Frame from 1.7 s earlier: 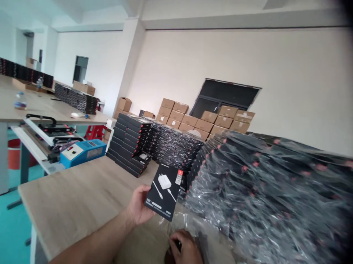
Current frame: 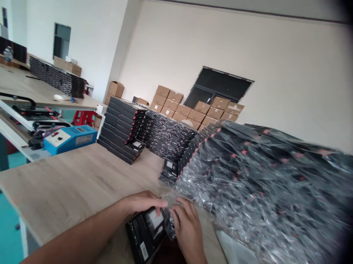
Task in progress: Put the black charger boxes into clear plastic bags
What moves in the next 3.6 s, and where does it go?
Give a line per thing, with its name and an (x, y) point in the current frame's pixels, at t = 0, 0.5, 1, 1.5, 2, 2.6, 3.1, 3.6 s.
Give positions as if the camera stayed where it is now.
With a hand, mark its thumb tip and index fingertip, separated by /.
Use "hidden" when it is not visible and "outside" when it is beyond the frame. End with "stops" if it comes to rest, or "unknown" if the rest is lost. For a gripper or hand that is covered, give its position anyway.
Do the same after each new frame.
black charger box: (148, 232) (149, 229) (151, 224) (154, 231) (155, 236) (155, 229) (155, 220) (157, 216)
clear plastic bag: (173, 208) (174, 204) (175, 201) (174, 200) (172, 199) (174, 198) (175, 197) (177, 196)
left hand: (165, 203)/(160, 214) (164, 211)/(160, 210) (162, 204)/(159, 206) (166, 211)/(165, 212) (159, 221)/(166, 206) (160, 213)/(162, 195) (159, 203)/(164, 192) (159, 196)/(162, 187)
right hand: (173, 209)/(171, 211) (169, 212)/(170, 217) (182, 209)/(182, 205) (178, 204)/(177, 206) (176, 205)/(176, 207) (180, 205)/(179, 207) (181, 207)/(179, 209) (183, 208)/(181, 210)

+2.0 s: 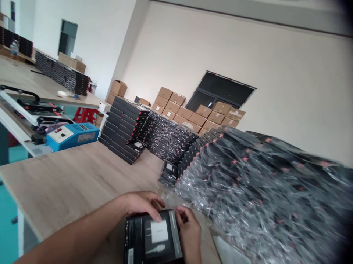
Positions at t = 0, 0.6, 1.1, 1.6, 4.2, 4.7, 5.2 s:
black charger box: (154, 238) (154, 231) (154, 222) (155, 217) (171, 196) (170, 157) (172, 166)
clear plastic bag: (172, 202) (173, 201) (174, 200) (176, 199) (166, 204) (167, 166) (169, 174)
left hand: (158, 223)/(166, 209) (159, 215)/(161, 197) (158, 205)/(163, 194) (159, 198)/(162, 189) (160, 214)/(166, 198) (168, 171)/(164, 170) (156, 156)/(151, 150)

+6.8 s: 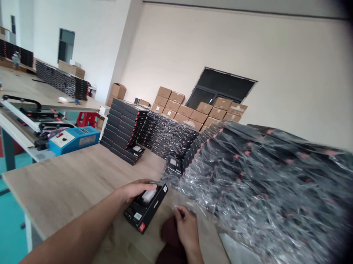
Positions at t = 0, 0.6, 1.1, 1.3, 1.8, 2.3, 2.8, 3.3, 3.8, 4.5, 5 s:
black charger box: (147, 205) (148, 235) (149, 233) (149, 231) (149, 232) (149, 234) (150, 230) (153, 230) (153, 239) (154, 239) (154, 231)
clear plastic bag: (177, 201) (171, 203) (170, 210) (173, 210) (168, 207) (169, 211) (173, 205) (199, 214) (172, 204) (172, 200) (173, 201)
left hand: (156, 186)/(158, 187) (162, 210)/(158, 214) (161, 212)/(159, 212) (161, 210)/(158, 211) (161, 210)/(158, 211) (161, 214)/(158, 213) (159, 210)/(156, 210) (157, 210)/(163, 191) (157, 222)/(162, 207) (162, 223)/(164, 207) (160, 210)/(163, 198)
right hand: (176, 206)/(172, 210) (166, 207)/(161, 203) (166, 214)/(166, 219) (174, 214)/(173, 216) (173, 216)/(169, 219) (171, 212)/(169, 216) (175, 211)/(175, 206) (233, 221)/(236, 218) (178, 211)/(174, 216) (178, 206)/(175, 215) (184, 206)/(179, 213)

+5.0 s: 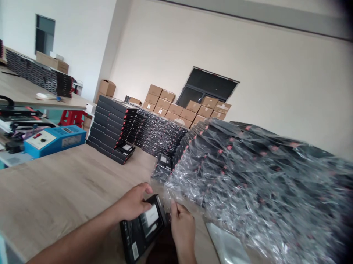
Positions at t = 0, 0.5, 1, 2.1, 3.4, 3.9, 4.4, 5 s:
black charger box: (143, 228) (140, 242) (140, 230) (141, 229) (135, 231) (136, 229) (136, 231) (139, 224)
left hand: (149, 207)/(153, 195) (149, 225)/(155, 210) (147, 207)/(152, 195) (147, 205)/(156, 200) (141, 207)/(150, 203) (141, 206)/(150, 202) (141, 208)/(149, 206) (144, 202)/(150, 197)
right hand: (173, 201)/(168, 208) (169, 202)/(169, 207) (167, 202)/(166, 205) (167, 206)/(166, 211) (166, 205)/(162, 208) (164, 206)/(162, 208) (163, 208)/(163, 208) (169, 205)/(170, 210)

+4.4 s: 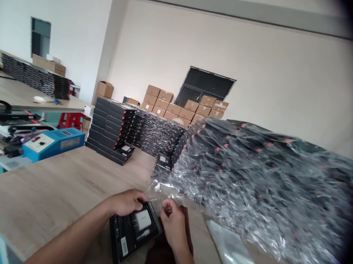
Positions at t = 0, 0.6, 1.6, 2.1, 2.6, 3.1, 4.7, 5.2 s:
black charger box: (136, 230) (139, 223) (146, 218) (147, 216) (151, 203) (149, 204) (168, 199) (144, 156)
clear plastic bag: (162, 196) (164, 195) (166, 194) (167, 191) (166, 182) (161, 180) (162, 210) (144, 167)
left hand: (140, 208)/(149, 205) (143, 201)/(150, 196) (147, 194)/(152, 185) (146, 194)/(153, 188) (151, 188)/(152, 178) (141, 205)/(144, 193) (154, 221)/(158, 204) (145, 170)/(143, 165)
right hand: (163, 207)/(162, 207) (168, 203)/(169, 209) (169, 205)/(168, 207) (172, 200)/(170, 203) (169, 199)/(171, 196) (156, 210)/(157, 199) (174, 197)/(170, 194) (140, 214)/(136, 226)

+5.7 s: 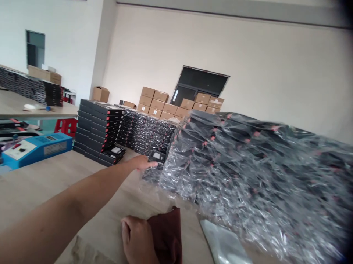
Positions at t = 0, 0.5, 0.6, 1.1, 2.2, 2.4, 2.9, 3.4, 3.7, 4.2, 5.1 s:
black charger box: (114, 153) (122, 156) (123, 155) (149, 191) (118, 213) (121, 219) (123, 233) (115, 240) (119, 241) (124, 223) (115, 236)
clear plastic bag: hidden hidden hidden hidden outside outside (224, 236) (145, 194) (146, 197) (150, 191) (150, 194)
left hand: (155, 161)/(148, 164) (119, 165)/(124, 159) (120, 164)/(124, 156) (136, 184)/(143, 180) (132, 181)/(137, 196) (132, 189)/(137, 195) (132, 206)/(142, 199) (134, 199)/(133, 213) (135, 214)/(135, 214) (138, 199)/(132, 205) (122, 209)/(134, 193)
right hand: (127, 222)/(120, 228) (128, 223)/(121, 229) (129, 218)/(122, 221) (155, 201)/(163, 191) outside outside (234, 223)/(241, 240) (152, 192)/(150, 196) (156, 193)/(156, 195) (147, 199)/(149, 201) (152, 197)/(151, 200)

